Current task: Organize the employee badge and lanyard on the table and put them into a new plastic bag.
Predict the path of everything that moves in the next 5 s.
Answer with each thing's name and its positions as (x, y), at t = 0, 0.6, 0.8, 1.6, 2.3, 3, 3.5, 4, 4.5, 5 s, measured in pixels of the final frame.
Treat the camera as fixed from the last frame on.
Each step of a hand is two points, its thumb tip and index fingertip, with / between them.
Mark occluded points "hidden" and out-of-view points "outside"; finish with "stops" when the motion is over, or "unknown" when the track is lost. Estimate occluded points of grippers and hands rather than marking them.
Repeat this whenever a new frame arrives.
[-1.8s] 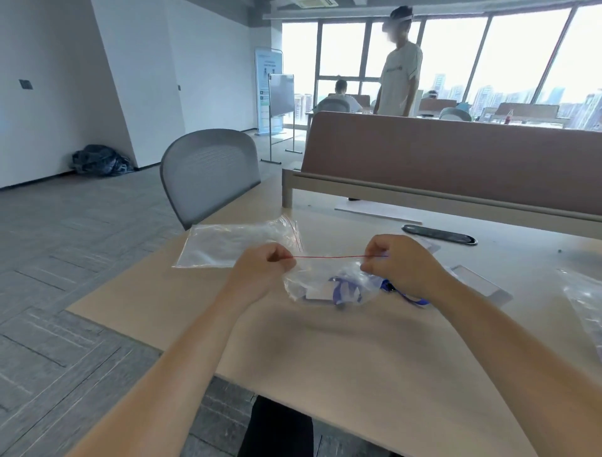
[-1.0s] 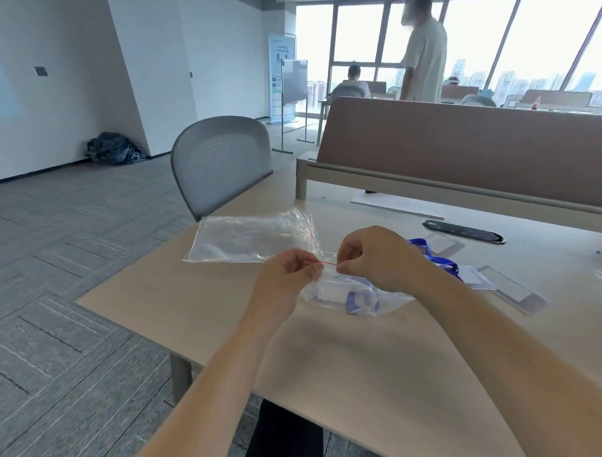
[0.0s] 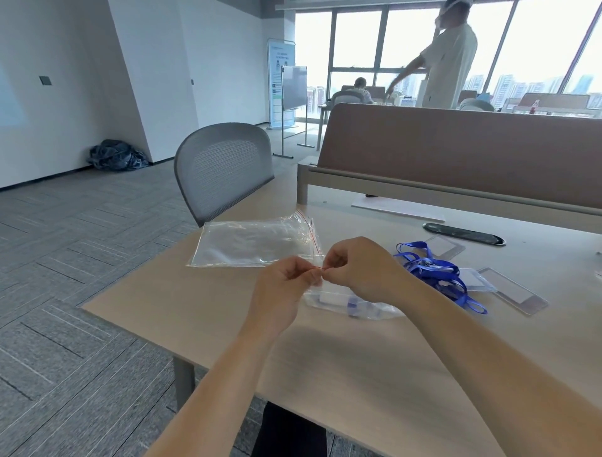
clear zip bag with badge and blue lanyard: (350, 298) (349, 293) (353, 294) (361, 295) (363, 298) (363, 297) (362, 293) (361, 294) (343, 281) (452, 219)
left hand: (318, 271)/(320, 277) (308, 262)/(311, 270) (314, 265)/(314, 269) (332, 276)/(332, 278) (350, 273)/(352, 276) (359, 278)/(359, 275) (351, 283)/(352, 285) (349, 281)/(351, 275) (287, 253)/(290, 260) (402, 112)/(401, 122)
right hand: (323, 271)/(325, 275) (338, 268)/(338, 270) (345, 270)/(346, 274) (366, 282)/(365, 284) (365, 276)/(363, 278) (372, 278)/(370, 281) (382, 283)/(384, 287) (395, 280)/(396, 284) (404, 259)/(407, 263) (591, 130)/(598, 129)

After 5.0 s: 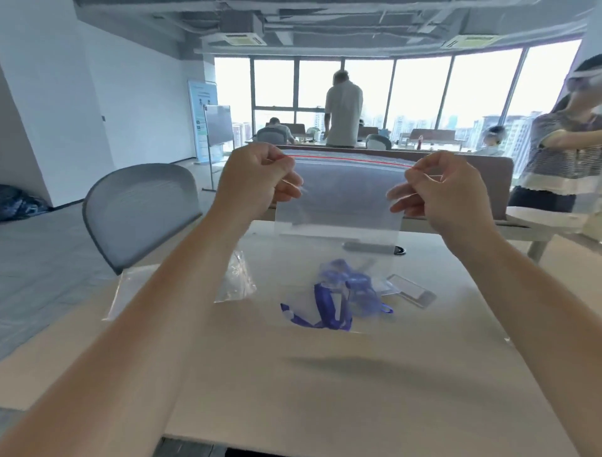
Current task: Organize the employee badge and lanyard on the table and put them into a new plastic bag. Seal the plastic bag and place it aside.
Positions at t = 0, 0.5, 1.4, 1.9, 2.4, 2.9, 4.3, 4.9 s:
clear zip bag with badge and blue lanyard: (337, 240) (557, 284) (539, 310) (533, 308) stops
clear badge holder with white card: (383, 286) (383, 286) (383, 286) (383, 286) (383, 286) hidden (361, 284) (328, 258)
blue lanyard: hidden hidden (359, 295) (359, 295) (359, 295) (359, 295) (359, 295) (364, 279)
left hand: (293, 161)/(294, 167) (493, 196)/(490, 208) (502, 254)/(489, 234) (508, 247)/(507, 241) (384, 263)/(389, 266) (348, 263)/(354, 267) (342, 270)/(340, 271) (310, 254)/(311, 252)
right hand: (414, 170)/(416, 170) outside (553, 260)/(567, 253) (546, 254)/(550, 245) (430, 264)/(429, 255) (376, 273)/(371, 267) (378, 267)/(370, 268) (388, 245)/(382, 250)

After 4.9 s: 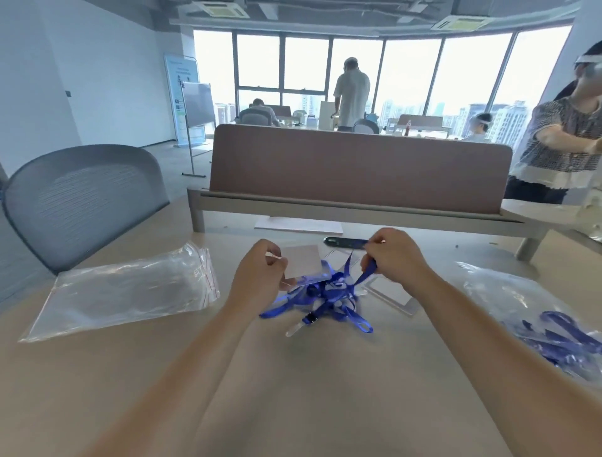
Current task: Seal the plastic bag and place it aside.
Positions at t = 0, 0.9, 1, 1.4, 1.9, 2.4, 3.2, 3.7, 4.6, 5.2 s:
clear badge holder with white card: (301, 263) (321, 259) (316, 271) (280, 292) (268, 279) (322, 283) (288, 232) (287, 226) (259, 248) (292, 310)
blue lanyard: (343, 287) (330, 318) (325, 344) (320, 350) (315, 356) (304, 324) (275, 289) (275, 268) (278, 269) (277, 303)
tangle of blue lanyards: (320, 297) (328, 307) (323, 314) (293, 304) stops
left hand: (279, 259)/(280, 256) (296, 255)/(315, 246) (286, 269)/(309, 258) (252, 284)/(257, 250) (244, 288)/(257, 270) (289, 265)/(301, 261) (260, 223)/(259, 223) (261, 215)/(264, 213) (251, 245)/(253, 248) (285, 277)/(282, 271)
right hand: (372, 247)/(365, 254) (341, 267)/(342, 273) (343, 301)/(347, 310) (323, 308)/(320, 315) (315, 320)/(318, 322) (316, 251)/(318, 253) (305, 266)/(310, 288) (287, 294)/(276, 302) (290, 297)/(286, 304) (310, 332)/(301, 326)

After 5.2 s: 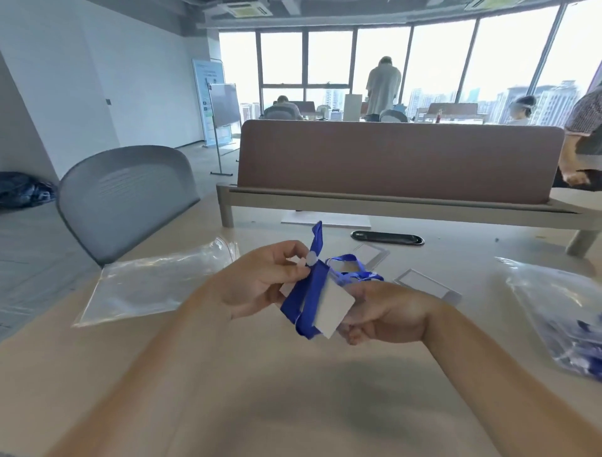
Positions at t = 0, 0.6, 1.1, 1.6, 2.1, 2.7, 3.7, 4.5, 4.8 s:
clear badge holder with white card: (322, 302) (325, 313) (305, 317) (230, 306) (217, 291) (223, 294) (258, 267) (268, 269) (275, 269)
blue lanyard: (307, 295) (305, 296) (288, 301) (213, 295) (203, 282) (209, 283) (246, 257) (260, 256) (266, 256)
left hand: (314, 269)/(311, 262) (309, 277)/(309, 274) (296, 282)/(294, 276) (219, 277)/(200, 276) (213, 264)/(197, 245) (218, 265)/(205, 256) (214, 250)/(217, 252) (233, 259)/(223, 269) (227, 272)/(223, 278)
right hand: (340, 325)/(331, 319) (332, 275)/(326, 272) (299, 270)/(312, 278) (221, 265)/(229, 278) (207, 256)/(210, 253) (219, 258)/(213, 263) (254, 239)/(256, 249) (267, 239)/(268, 246) (274, 239)/(276, 246)

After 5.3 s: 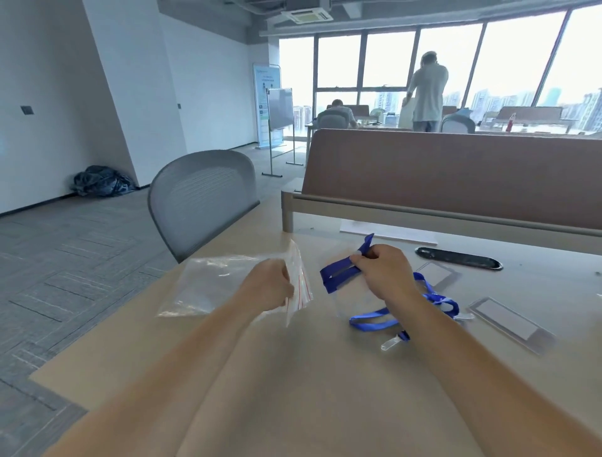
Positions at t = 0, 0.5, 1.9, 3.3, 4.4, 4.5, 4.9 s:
clear badge holder with white card: (348, 285) (365, 336) (365, 333) (357, 333) (339, 331) (339, 333) (342, 351)
blue lanyard: (341, 271) (355, 319) (362, 329) (369, 317) (344, 322) (343, 325) (345, 344)
clear zip bag with red seal line: (235, 285) (252, 349) (288, 368) (309, 358) (320, 356) (320, 353) (321, 366)
left hand: (285, 290)/(289, 288) (319, 346)/(313, 346) (344, 335)/(344, 342) (349, 325)/(344, 329) (333, 294)/(332, 307) (331, 300)/(326, 307) (320, 353)/(297, 352)
right hand: (354, 251)/(357, 264) (369, 300)/(374, 313) (364, 330)/(371, 335) (361, 325)/(374, 300) (372, 305)/(373, 287) (374, 313)/(366, 296) (375, 297)/(367, 300)

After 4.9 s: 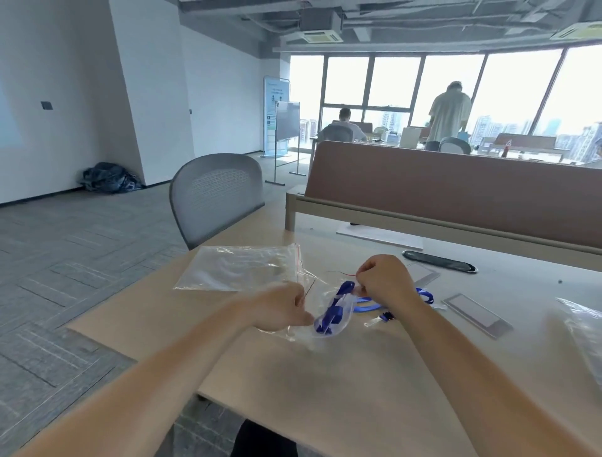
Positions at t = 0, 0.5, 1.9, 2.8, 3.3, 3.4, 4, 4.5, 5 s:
clear badge holder with white card: (331, 316) (318, 298) (317, 318) (316, 320) (316, 320) (316, 319) (317, 320) stops
blue lanyard: (334, 310) (318, 300) (312, 323) (312, 321) (311, 321) (311, 320) (312, 322) (313, 326) (317, 324)
clear zip bag with red seal line: (315, 306) (319, 285) (312, 304) (316, 314) (316, 315) (316, 314) (318, 315) (325, 316) (322, 312)
left hand: (314, 313)/(296, 311) (286, 262)/(283, 260) (268, 288)/(269, 288) (278, 287)/(283, 288) (280, 289)/(285, 292) (283, 290)/(287, 292) (280, 289)/(282, 290) (301, 294)/(301, 285) (296, 290)/(299, 294)
right hand: (361, 277)/(355, 279) (375, 269)/(371, 271) (351, 289)/(350, 287) (296, 292)/(294, 288) (291, 289)/(290, 292) (291, 289)/(290, 293) (297, 290)/(299, 296) (323, 295)/(322, 301) (335, 288)/(335, 291)

